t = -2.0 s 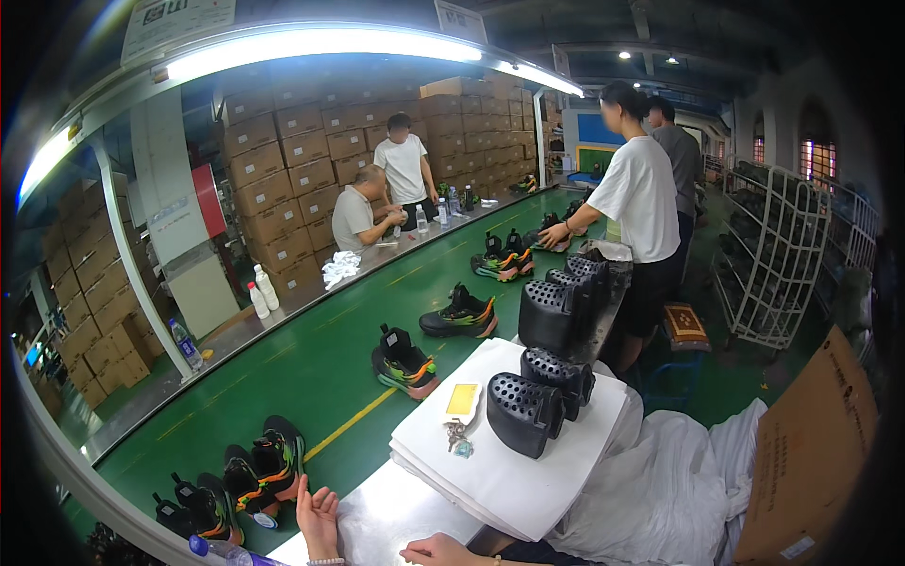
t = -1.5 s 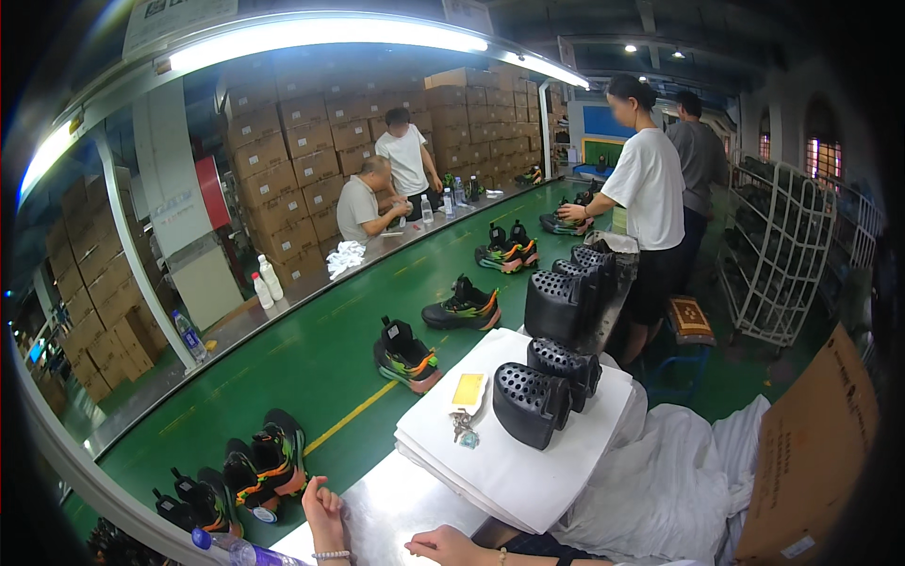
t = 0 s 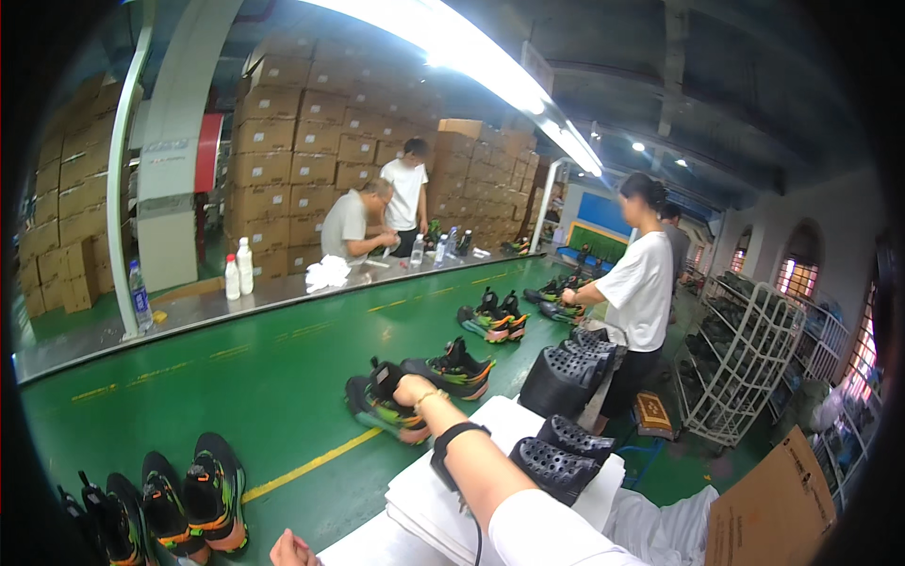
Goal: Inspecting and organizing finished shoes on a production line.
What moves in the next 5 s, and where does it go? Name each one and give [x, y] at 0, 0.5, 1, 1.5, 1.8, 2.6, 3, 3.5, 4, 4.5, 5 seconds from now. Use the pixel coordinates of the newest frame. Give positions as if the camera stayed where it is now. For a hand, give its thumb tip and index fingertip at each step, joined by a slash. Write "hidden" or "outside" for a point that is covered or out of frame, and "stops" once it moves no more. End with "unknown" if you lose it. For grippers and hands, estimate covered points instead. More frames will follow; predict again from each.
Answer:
black sneaker with green and orange trim: [385, 405] [415, 396] [428, 392] [379, 407] [314, 469] [290, 481] [285, 471] [234, 460] [250, 479] [273, 488] [281, 488]
black sneaker with green and orange trim: [452, 372] [452, 372] [456, 367] [405, 387] [354, 449] [314, 464] stops
black perforated plastic shoe insert: [549, 466] [549, 466] [549, 466] [549, 466] [549, 466] [550, 473] [546, 472] [545, 473] [549, 471] [541, 477] [419, 506]
left hand: [289, 528]/[299, 550] [294, 534]/[310, 554] [304, 529]/[322, 550] [305, 527]/[322, 545] [309, 527]/[317, 529] [317, 517]/[289, 488] [275, 490]/[270, 475] [255, 481]/[247, 479] [264, 492]/[258, 488] [292, 494]/[290, 493] [306, 531]/[270, 505]
right hand: [400, 394]/[401, 392] [437, 390]/[447, 372] [451, 390]/[456, 367] [383, 400]/[388, 397] [319, 461]/[326, 452] [563, 476]/[559, 459] [554, 482]/[564, 457] [550, 492]/[564, 467] [553, 492]/[568, 466] [550, 490]/[573, 476] [444, 512]/[464, 488]

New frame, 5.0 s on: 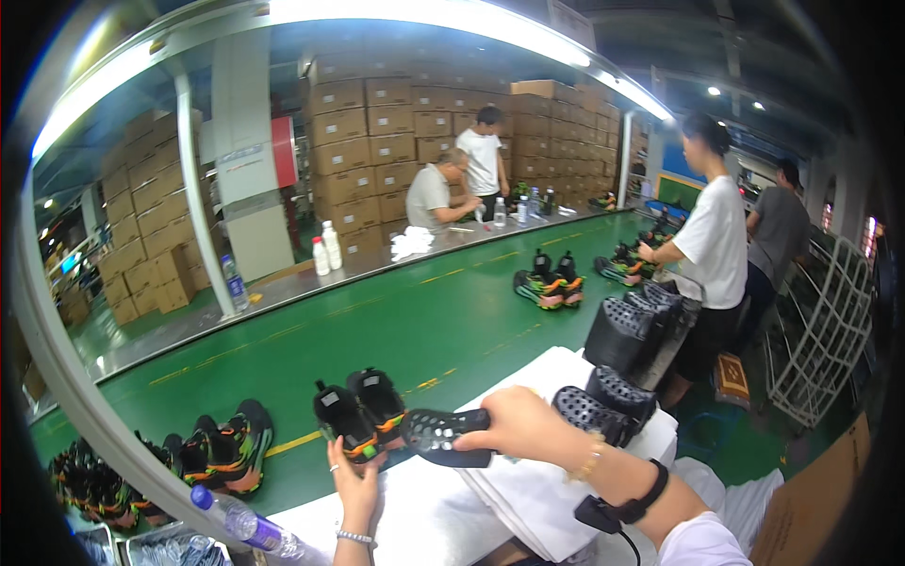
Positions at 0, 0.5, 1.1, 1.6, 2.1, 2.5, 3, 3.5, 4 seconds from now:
black sneaker with green and orange trim: [345, 423] [335, 430] [333, 426] [325, 423] [326, 423] [301, 419] stops
black sneaker with green and orange trim: [380, 405] [380, 405] [380, 405] [380, 405] [380, 405] [355, 418] [337, 417] [361, 427] [337, 426]
black perforated plastic shoe insert: [447, 436] [338, 413] hidden hidden hidden hidden hidden hidden hidden
black perforated plastic shoe insert: [622, 393] [622, 393] [622, 393] [622, 393] [622, 393] [619, 401] [614, 400] [684, 359] [402, 432]
left hand: [365, 463]/[337, 440] [371, 465]/[342, 449] [371, 465]/[352, 456] [355, 460]/[324, 445] [323, 448]/[326, 442] [347, 414]/[345, 411] [364, 417]/[367, 408] [354, 455]/[374, 461] [351, 441]/[352, 431]
right hand: [463, 441]/[490, 424] [341, 430]/[360, 418] [340, 430]/[349, 426] [328, 426]/[329, 426] [444, 488]/[434, 466] [628, 415]/[643, 394] [616, 425]/[637, 400] [684, 411]/[703, 380] [428, 451]/[448, 428]

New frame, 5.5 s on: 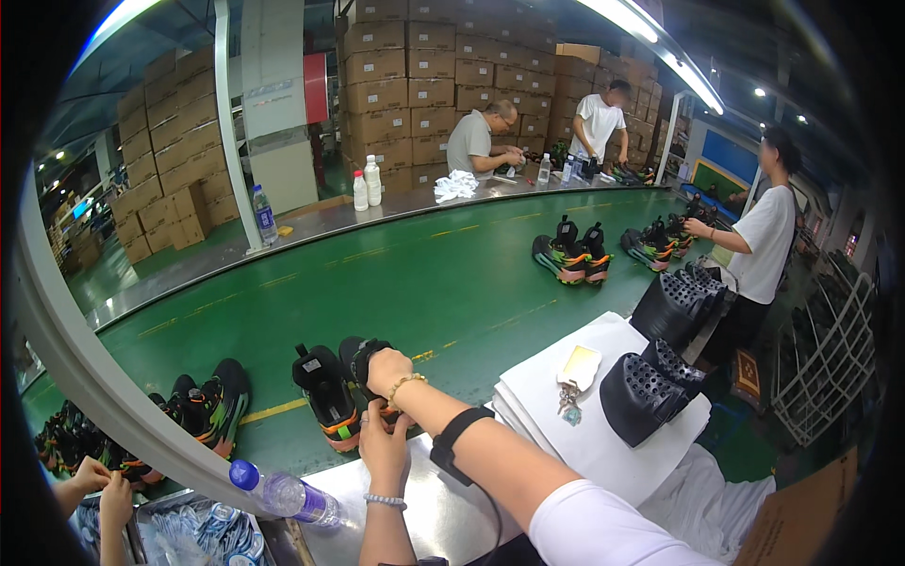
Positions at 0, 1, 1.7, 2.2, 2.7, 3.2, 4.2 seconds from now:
left hand: [406, 418]/[387, 407] [356, 404]/[338, 394] [376, 400]/[406, 387] [369, 405]/[395, 384] [370, 406]/[389, 406] [390, 400]/[384, 430] [394, 415]/[407, 429]
right hand: [377, 370]/[378, 369] [419, 400]/[414, 401] [409, 406]/[404, 412] [399, 420]/[404, 434] [416, 403]/[414, 418] [409, 403]/[409, 405] [421, 397]/[443, 430]

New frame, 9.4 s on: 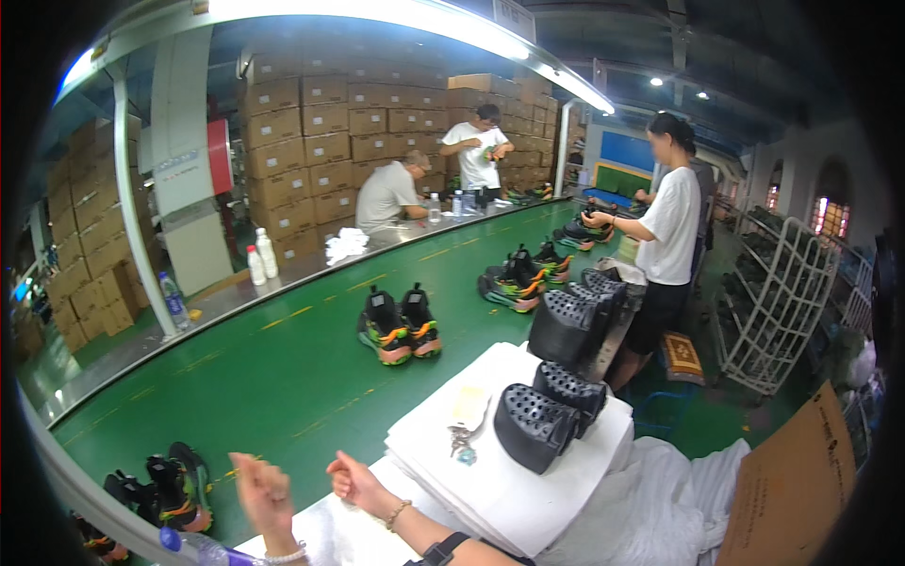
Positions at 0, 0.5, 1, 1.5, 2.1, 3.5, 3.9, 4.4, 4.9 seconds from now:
black sneaker with green and orange trim: [383, 328] [383, 328] [386, 338] [366, 377] [342, 407] [323, 438] [320, 438] [317, 436] [311, 429]
black sneaker with green and orange trim: [419, 323] [419, 323] [427, 321] [405, 349] [357, 405] stops
black perforated plastic shoe insert: [534, 422] [534, 422] [534, 422] [534, 422] [534, 422] [542, 419] [538, 414] [539, 419] [420, 426]
left hand: [230, 462]/[247, 477] [291, 464]/[298, 487] [316, 470]/[323, 494] [335, 472]/[307, 444] [327, 464]/[326, 478] [332, 436]/[325, 436] [334, 436]/[324, 431] [324, 454]/[326, 454] [327, 438]/[320, 424]
right hand: [336, 453]/[332, 471] [298, 346]/[294, 297] [392, 358]/[404, 343] [375, 393]/[403, 383] [516, 375]/[518, 354] [557, 429]/[560, 420] [552, 425]/[571, 400] [552, 428]/[576, 409] [441, 438]/[461, 415]

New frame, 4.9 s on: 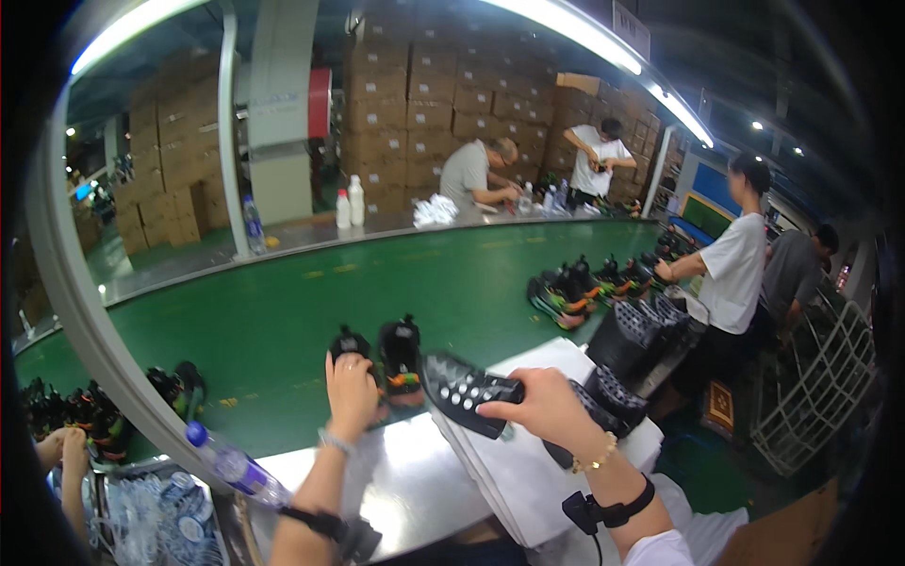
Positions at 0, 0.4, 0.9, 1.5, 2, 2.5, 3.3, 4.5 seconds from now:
black sneaker with green and orange trim: [353, 371] [347, 380] [347, 374] [353, 379] [321, 378] stops
black sneaker with green and orange trim: [402, 359] [402, 359] [402, 359] [402, 359] [380, 373] [346, 378] [376, 371] [354, 373]
black perforated plastic shoe insert: [471, 392] [352, 363] hidden hidden hidden hidden hidden hidden
black perforated plastic shoe insert: [618, 398] [618, 398] [618, 398] [618, 398] [615, 403] [610, 399] [549, 368] [356, 359]
left hand: [367, 383]/[363, 368] [368, 420]/[334, 395] [367, 419]/[353, 402] [348, 412]/[342, 398] [374, 375]/[372, 374] [359, 378]/[355, 361] [381, 385]/[381, 382] [379, 412]/[361, 401]
right hand: [487, 410]/[511, 394] [351, 375]/[370, 363] [346, 370]/[349, 372] [488, 427]/[519, 347] [616, 417]/[638, 395] [613, 425]/[637, 398] [566, 404]/[577, 372] [357, 374]/[359, 370]

